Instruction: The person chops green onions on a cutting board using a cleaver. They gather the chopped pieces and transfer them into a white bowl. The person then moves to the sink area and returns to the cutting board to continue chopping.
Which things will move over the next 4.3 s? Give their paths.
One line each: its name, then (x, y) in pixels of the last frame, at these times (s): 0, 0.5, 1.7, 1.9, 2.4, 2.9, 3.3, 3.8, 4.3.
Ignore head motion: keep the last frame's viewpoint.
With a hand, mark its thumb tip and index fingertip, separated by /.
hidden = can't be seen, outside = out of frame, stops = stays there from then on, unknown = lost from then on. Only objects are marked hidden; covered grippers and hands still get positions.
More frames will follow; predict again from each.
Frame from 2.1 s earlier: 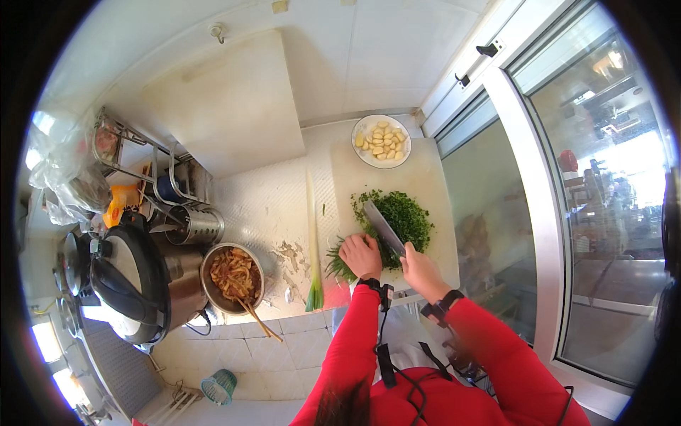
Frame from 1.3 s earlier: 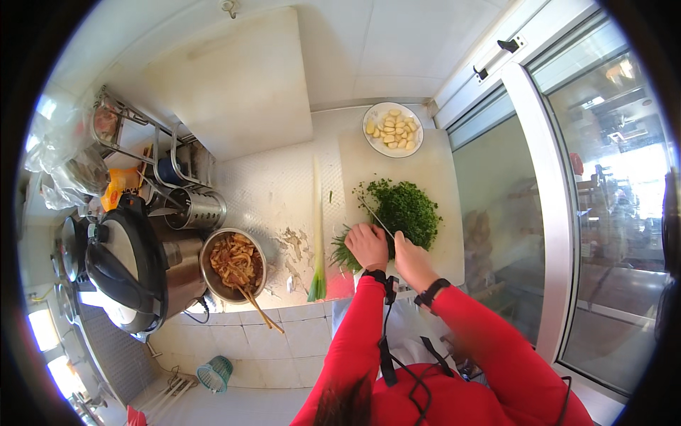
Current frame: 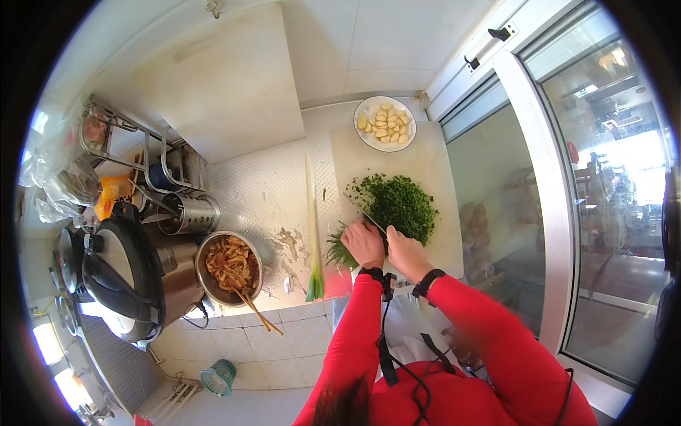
steel cleaver: (367, 216) (381, 223) (378, 214) (389, 229) (381, 224) (389, 218) (391, 220) (380, 218) (387, 221)
bunch of green onions: (347, 244) (348, 247) (344, 247) (344, 247) (342, 249) (346, 248) (364, 240) (352, 248) (354, 245)
right hand: (392, 243)/(393, 236) (405, 255)/(409, 248) (397, 246)/(402, 241) (407, 263)/(413, 258) (397, 259)/(404, 253) (406, 249)/(412, 243) (411, 252)/(418, 248) (401, 254)/(404, 247) (408, 254)/(413, 249)

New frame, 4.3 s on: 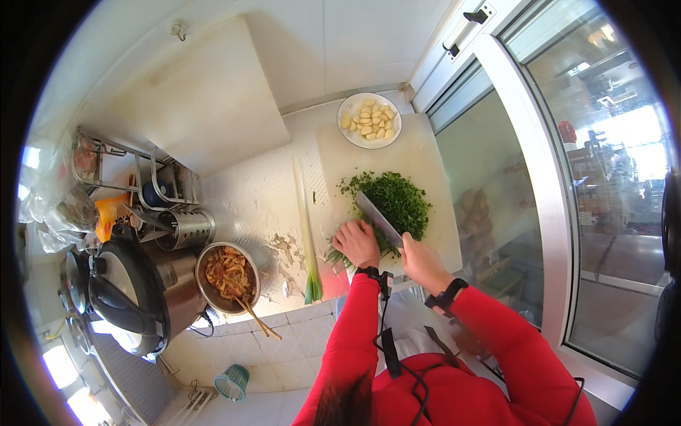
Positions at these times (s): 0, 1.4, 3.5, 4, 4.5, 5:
steel cleaver: (379, 219) (361, 202) (418, 217) stops
right hand: (402, 251)/(407, 246) (385, 230)/(391, 225) (428, 250)/(434, 244) (432, 248)/(437, 242) (433, 251)/(438, 245) (431, 255)/(437, 247)

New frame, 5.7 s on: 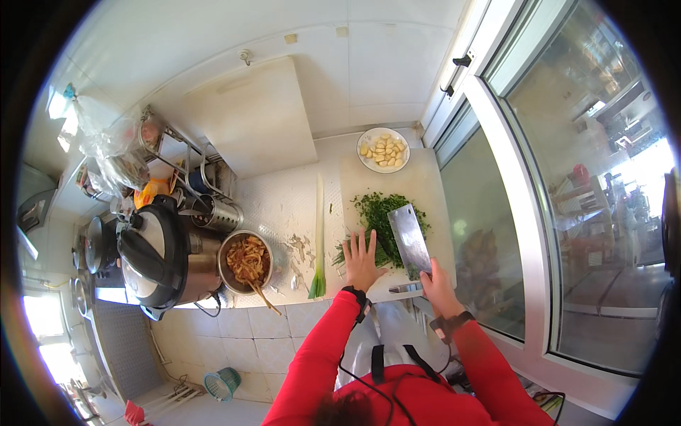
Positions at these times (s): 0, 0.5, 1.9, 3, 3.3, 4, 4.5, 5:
steel cleaver: (409, 240) (406, 242) (377, 223) (383, 226) (380, 229) (370, 225) (378, 239) (375, 226)
left hand: (385, 271)/(371, 231) (378, 257)/(363, 224) (366, 236)/(362, 238) stops
right hand: (421, 272)/(425, 265) (420, 275)/(424, 267) (391, 253)/(396, 250) (393, 264)/(399, 254) (398, 266)/(405, 261) (385, 260)/(391, 256) (395, 274)/(401, 270) (390, 262)/(398, 258)

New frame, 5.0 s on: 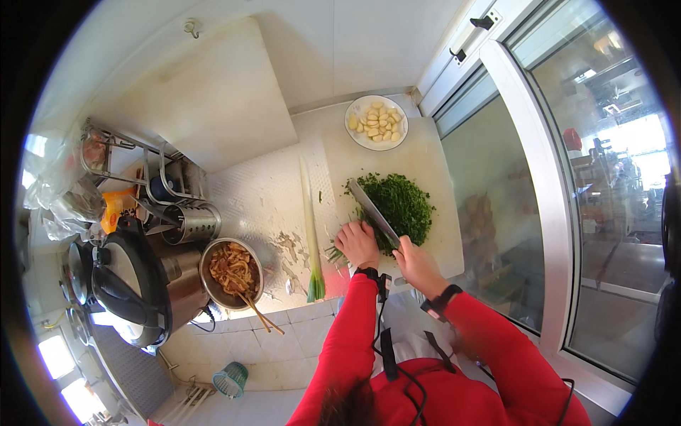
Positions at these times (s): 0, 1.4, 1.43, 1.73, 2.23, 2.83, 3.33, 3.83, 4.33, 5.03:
steel cleaver: (373, 213) (362, 215) (361, 213) (376, 226) (359, 211) (370, 222) (376, 224) (355, 212) (378, 233) (374, 222)
right hand: (395, 254)/(403, 248) (383, 251)/(389, 246) (383, 249)/(390, 245) (400, 265)/(407, 259) (380, 248)/(387, 243) (390, 261)/(398, 257) (398, 267)/(406, 262) (374, 251)/(381, 247) (399, 275)/(408, 269) (392, 261)/(399, 258)

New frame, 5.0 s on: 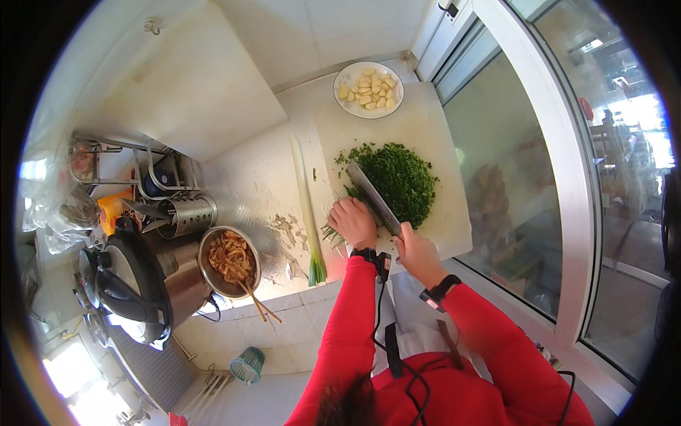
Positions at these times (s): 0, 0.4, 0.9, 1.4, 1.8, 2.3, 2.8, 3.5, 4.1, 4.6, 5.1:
steel cleaver: (373, 197) (377, 194) (378, 199) (374, 197) (366, 195) (355, 186) (357, 189) (352, 182) (353, 189) (367, 199) (350, 181)
right hand: (395, 239)/(403, 235) (400, 237)/(408, 232) (406, 240)/(412, 235) (401, 236)/(409, 230) (385, 224)/(392, 219) (384, 224)/(391, 218) (388, 226)/(394, 220) (381, 219)/(389, 213) (384, 224)/(391, 218) (397, 234)/(404, 227) (382, 216)/(389, 210)

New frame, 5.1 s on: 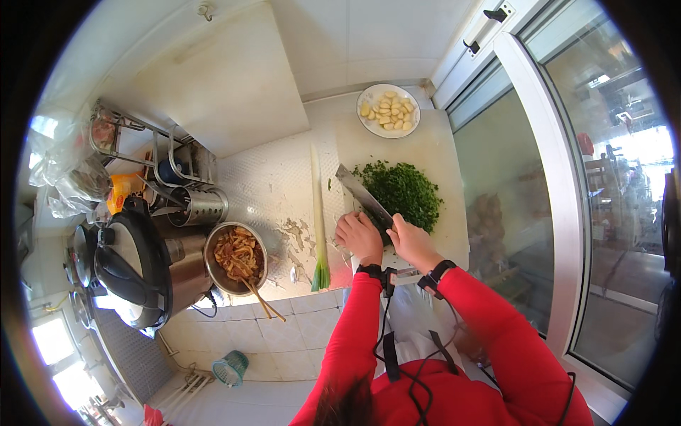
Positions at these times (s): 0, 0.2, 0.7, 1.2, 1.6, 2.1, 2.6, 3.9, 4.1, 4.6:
steel cleaver: (363, 195) (365, 197) (376, 213) (382, 215) (363, 196) (384, 222) (376, 206) (358, 202) stops
right hand: (389, 231)/(396, 225) (390, 234)/(398, 229) (398, 252)/(406, 248) (404, 256)/(412, 250) (383, 236)/(391, 231) (405, 263)/(413, 257) (395, 247)/(403, 244) (381, 241)/(388, 236) stops

